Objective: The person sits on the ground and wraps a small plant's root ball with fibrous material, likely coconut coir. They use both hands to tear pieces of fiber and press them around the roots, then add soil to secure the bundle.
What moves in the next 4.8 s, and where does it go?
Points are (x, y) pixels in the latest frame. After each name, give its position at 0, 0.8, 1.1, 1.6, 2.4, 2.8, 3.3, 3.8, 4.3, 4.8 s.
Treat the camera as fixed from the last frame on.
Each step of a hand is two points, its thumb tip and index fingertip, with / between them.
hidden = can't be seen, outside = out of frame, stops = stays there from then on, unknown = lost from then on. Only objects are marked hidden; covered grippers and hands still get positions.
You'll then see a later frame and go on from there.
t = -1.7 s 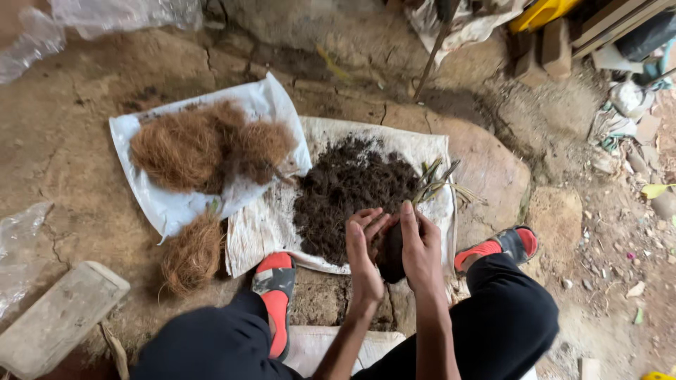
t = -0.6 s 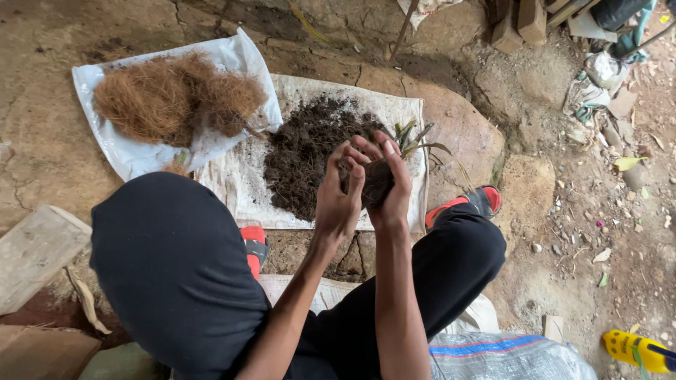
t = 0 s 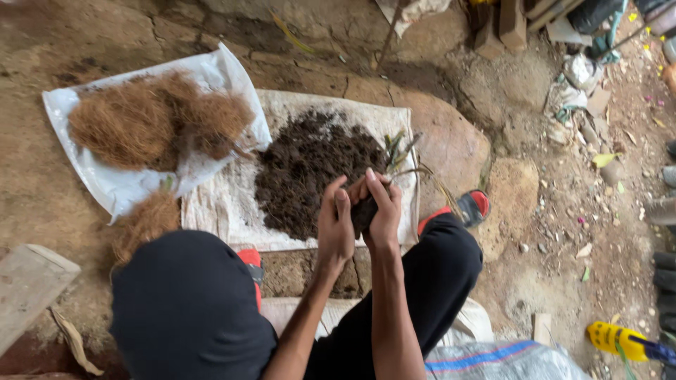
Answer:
dark soil root ball with a long pale leaf: (362, 211) (440, 175) (403, 165) (432, 124) (371, 81) (402, 72) (393, 72) (400, 69) (370, 71) (380, 85)
left hand: (340, 184)/(345, 172) (405, 141)/(425, 134) (377, 124)/(403, 129) (418, 82)/(416, 68) (389, 50)/(376, 90) (420, 27)/(416, 75) (373, 1)/(421, 34) (389, 4)/(427, 34) (359, 45)/(351, 107) (352, 56)/(362, 59)
right hand: (373, 174)/(366, 195) (455, 153)/(444, 159) (417, 136)/(409, 142) (435, 96)/(429, 118) (396, 53)/(387, 49) (419, 47)/(413, 39) (394, 38)/(404, 45) (401, 24)/(398, 43) (378, 11)/(362, 42) (374, 47)/(365, 63)

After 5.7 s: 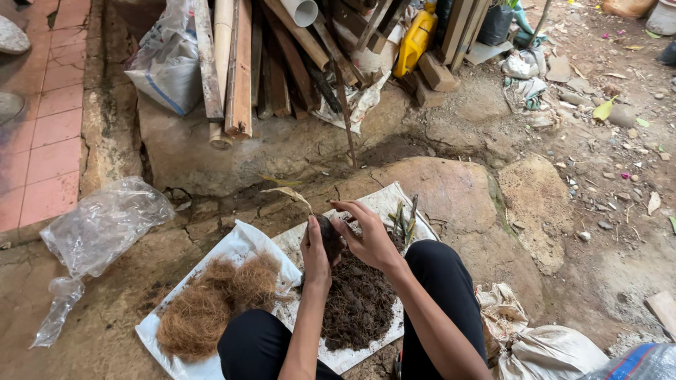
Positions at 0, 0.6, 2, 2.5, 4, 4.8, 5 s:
dark soil root ball with a long pale leaf: (326, 237) (332, 237) (368, 235) (369, 231) (332, 248) (328, 247) (325, 247)
left hand: (310, 213)/(330, 223) (308, 217)/(330, 217) (332, 227)/(340, 218) (334, 234)/(340, 208) (317, 238)/(331, 232) (329, 235)/(335, 233) (320, 232)/(330, 232)
right hand: (332, 221)/(331, 202) (329, 225)/(334, 211) (385, 203)/(353, 220) (394, 208)/(362, 212) (347, 243)/(337, 237) (350, 252)/(345, 248) (344, 245)/(350, 244)

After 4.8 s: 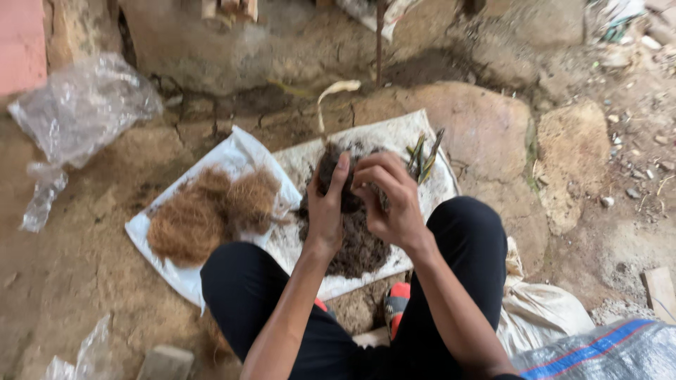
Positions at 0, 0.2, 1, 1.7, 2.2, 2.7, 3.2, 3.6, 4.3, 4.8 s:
dark soil root ball with a long pale leaf: (338, 177) (335, 177) (316, 170) (350, 176) (343, 179) (353, 178) (352, 184) (348, 180) stops
left hand: (342, 164)/(348, 161) (332, 158)/(343, 159) (288, 142)/(324, 151) (329, 152)/(352, 166) (341, 160)/(356, 166) (352, 158)/(369, 164) (352, 159)/(359, 177) (348, 155)/(360, 171) (342, 152)/(356, 166) (342, 150)/(357, 169)
right hand: (365, 189)/(361, 184) (361, 181)/(368, 181) (340, 227)/(345, 225) (368, 155)/(366, 133) (356, 167)/(357, 148) (370, 155)/(370, 154) (380, 162)/(374, 159) (386, 148)/(379, 154) (504, 114)/(503, 117) (470, 117)/(466, 121)

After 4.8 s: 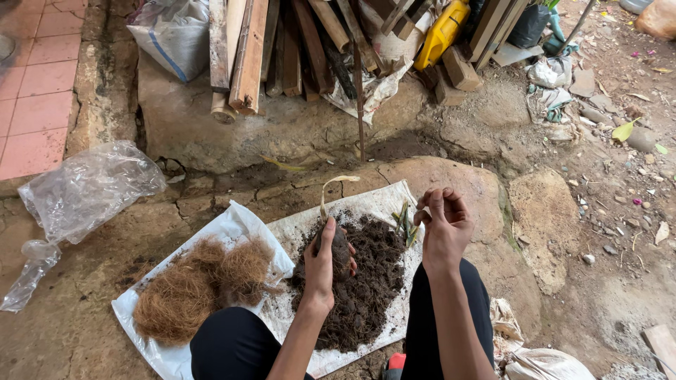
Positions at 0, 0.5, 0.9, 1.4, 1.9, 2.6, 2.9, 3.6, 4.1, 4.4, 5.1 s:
dark soil root ball with a long pale leaf: (334, 249) (334, 250) (335, 248) (344, 241) (343, 234) (349, 224) (349, 217) (323, 225) (314, 234) (327, 231) (328, 234)
left hand: (330, 224)/(344, 240) (331, 227)/(346, 239) (332, 224)/(346, 238) (324, 226)/(327, 217) (344, 223)/(350, 230) (350, 204)/(361, 206) (352, 193)/(354, 204) (337, 214)/(336, 219) (327, 226)/(328, 233) (343, 224)/(340, 234) (345, 228)/(341, 237)
right hand: (438, 193)/(435, 196) (430, 199)/(429, 200) (421, 205)/(420, 204) (357, 211)/(353, 207) (357, 215)/(352, 211) (365, 207)/(361, 202) (363, 206)/(362, 198) (340, 218)/(339, 211) (336, 228)/(332, 219) (362, 238)/(353, 230) (367, 247)/(359, 240)

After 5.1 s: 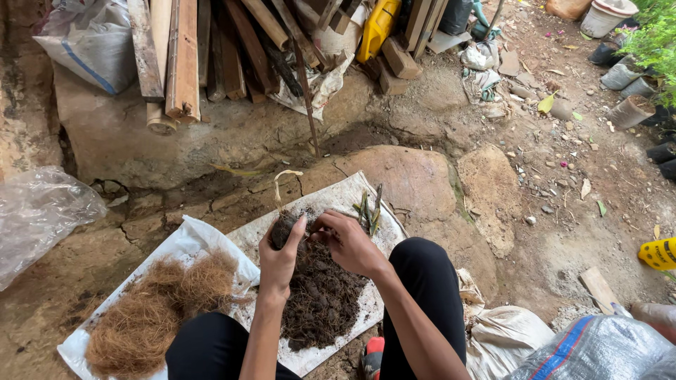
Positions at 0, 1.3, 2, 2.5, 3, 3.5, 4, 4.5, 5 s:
dark soil root ball with a long pale leaf: (286, 233) (293, 243) (294, 243) (268, 242) (281, 240) (303, 243) (311, 231) stops
left hand: (302, 224)/(300, 234) (306, 228)/(307, 230) (311, 230)/(311, 235) (277, 224)/(280, 227) (283, 224)/(295, 228) (276, 220)/(304, 235) (285, 229)/(264, 209) (247, 232)/(267, 215) (260, 220)/(273, 206)
right hand: (328, 240)/(318, 235) (333, 220)/(336, 227) (332, 232)/(330, 237) (329, 233)/(339, 245) (430, 172)/(463, 161) (300, 234)/(308, 199) (291, 223)/(309, 214) (295, 218)/(292, 213) (288, 218)/(293, 222)

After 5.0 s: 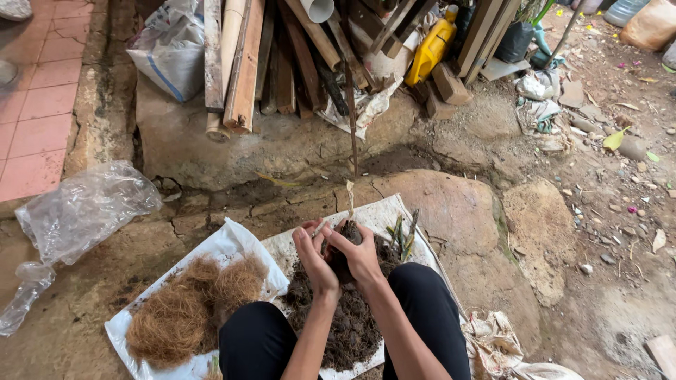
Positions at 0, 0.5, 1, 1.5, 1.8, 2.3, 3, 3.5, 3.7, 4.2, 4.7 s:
dark soil root ball with a long pale leaf: (342, 247) (334, 264) (346, 254) (334, 271) (341, 270) (353, 255) (352, 269) (377, 254) (384, 248) (371, 264) (368, 257)
left hand: (298, 232)/(311, 219) (282, 242)/(325, 230) (328, 237)/(324, 220) (288, 238)/(336, 219) (285, 242)/(330, 228) (312, 245)/(325, 218) (298, 241)/(341, 220) (333, 231)/(355, 225) (355, 246)/(373, 239) (348, 257)/(359, 265) (326, 256)/(336, 221)
right hand: (325, 234)/(328, 237) (323, 255)/(318, 242) (337, 230)/(338, 242) (331, 257)/(326, 251) (339, 242)/(339, 253) (342, 230)/(347, 246) (347, 234)/(351, 248) (376, 219)/(378, 236) (378, 218)/(379, 230) (366, 240)/(360, 247) (360, 228)/(362, 244)

